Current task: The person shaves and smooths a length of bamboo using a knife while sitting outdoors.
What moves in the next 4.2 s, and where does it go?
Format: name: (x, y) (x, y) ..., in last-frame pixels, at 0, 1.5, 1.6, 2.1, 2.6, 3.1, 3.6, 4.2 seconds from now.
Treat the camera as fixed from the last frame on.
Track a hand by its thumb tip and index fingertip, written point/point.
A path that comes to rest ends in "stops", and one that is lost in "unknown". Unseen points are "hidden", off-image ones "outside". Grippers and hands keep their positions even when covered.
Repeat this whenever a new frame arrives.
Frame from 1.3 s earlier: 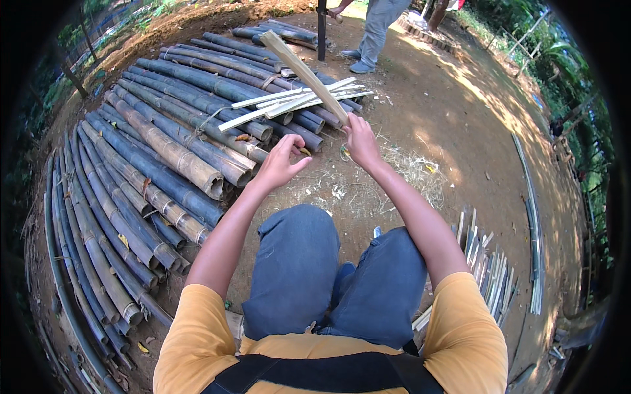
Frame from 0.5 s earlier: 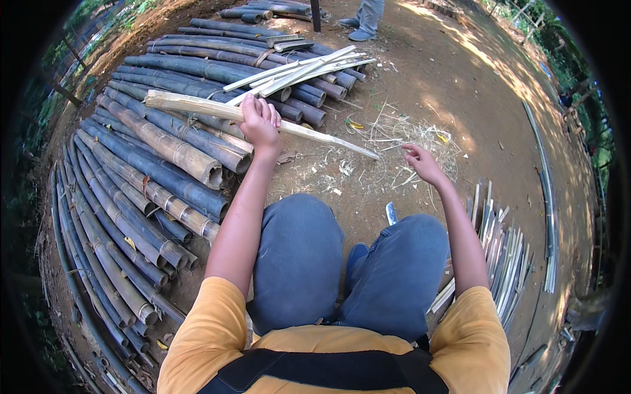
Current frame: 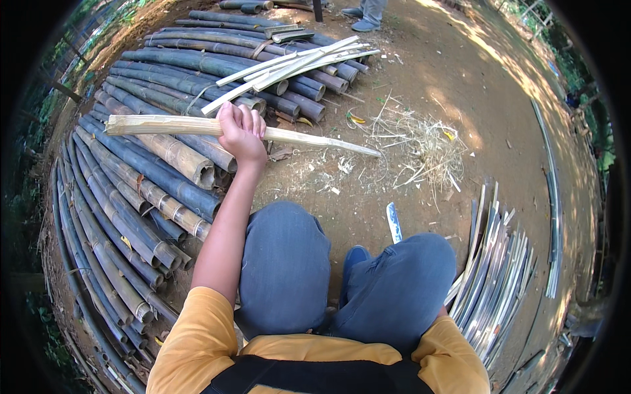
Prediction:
pale split bamboo strip: (242, 128) (238, 139) (244, 136) (238, 141) (245, 146) (246, 148) (244, 148) (241, 146)
long knife with wooden handle: (394, 227) (424, 165) (402, 145) (340, 155) (346, 156) (341, 154) (353, 158) (366, 167)
left hand: (223, 102)/(236, 124) (239, 111)/(248, 135) (247, 108)/(257, 133) (249, 110)/(258, 136) (242, 115)/(254, 139) stops
right hand: (397, 278)/(400, 275) (436, 209)/(439, 202) (425, 189)/(428, 180) (379, 186)/(385, 181) (379, 189)/(384, 184) (383, 192)/(387, 186) (386, 195)/(393, 190) (393, 198)/(400, 193)

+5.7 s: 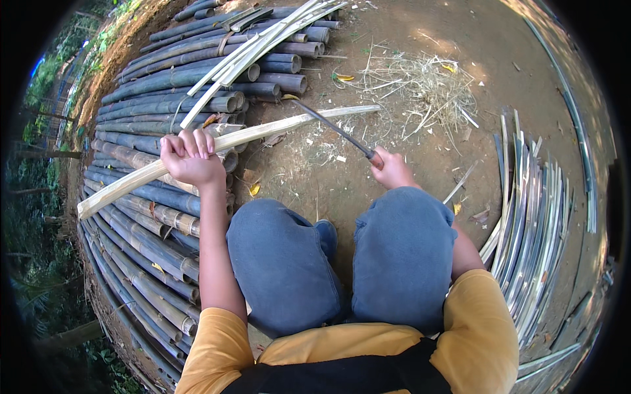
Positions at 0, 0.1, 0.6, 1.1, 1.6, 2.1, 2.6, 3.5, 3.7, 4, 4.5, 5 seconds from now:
pale split bamboo strip: (227, 142) (231, 139) (246, 132) (250, 131) (256, 128) (259, 125) (260, 125) (259, 125) (255, 128) (254, 127) (239, 130) (227, 131)
long knife with wooden handle: (341, 132) (347, 131) (361, 122) (353, 125) (357, 133) (378, 120) (373, 122) (390, 128) (382, 127) (387, 127) (334, 124) (334, 121)
left hand: (162, 140)/(181, 150) (161, 138)/(180, 148) (155, 141)/(172, 151) (152, 141)/(167, 153) (151, 138)/(165, 153) (150, 137)/(165, 150) (151, 135)/(165, 149) (150, 137)/(166, 151) (150, 139)/(166, 152) (150, 139)/(166, 151) (151, 137)/(170, 146) (162, 130)/(182, 148)
right hand: (377, 165)/(381, 161) (378, 165)/(381, 161) (377, 155)/(380, 152) (379, 152)/(380, 150) (381, 163)/(383, 159) (384, 148)/(386, 146) (388, 145)/(389, 147) (396, 153)/(397, 153) (398, 151)/(399, 152) (400, 151)/(401, 154) (370, 152)/(370, 149) (386, 148)/(387, 143)

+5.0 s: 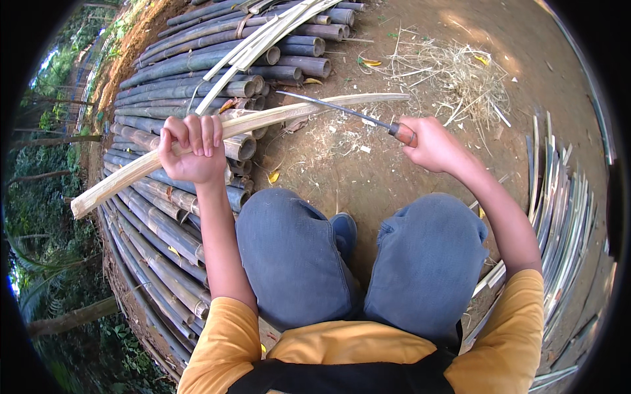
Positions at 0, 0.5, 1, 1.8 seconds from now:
pale split bamboo strip: (232, 127) (238, 133) (247, 134) (251, 129)
left hand: (161, 130)/(183, 147) (163, 139)/(187, 156) (165, 144)/(189, 160) (164, 144)/(185, 156)

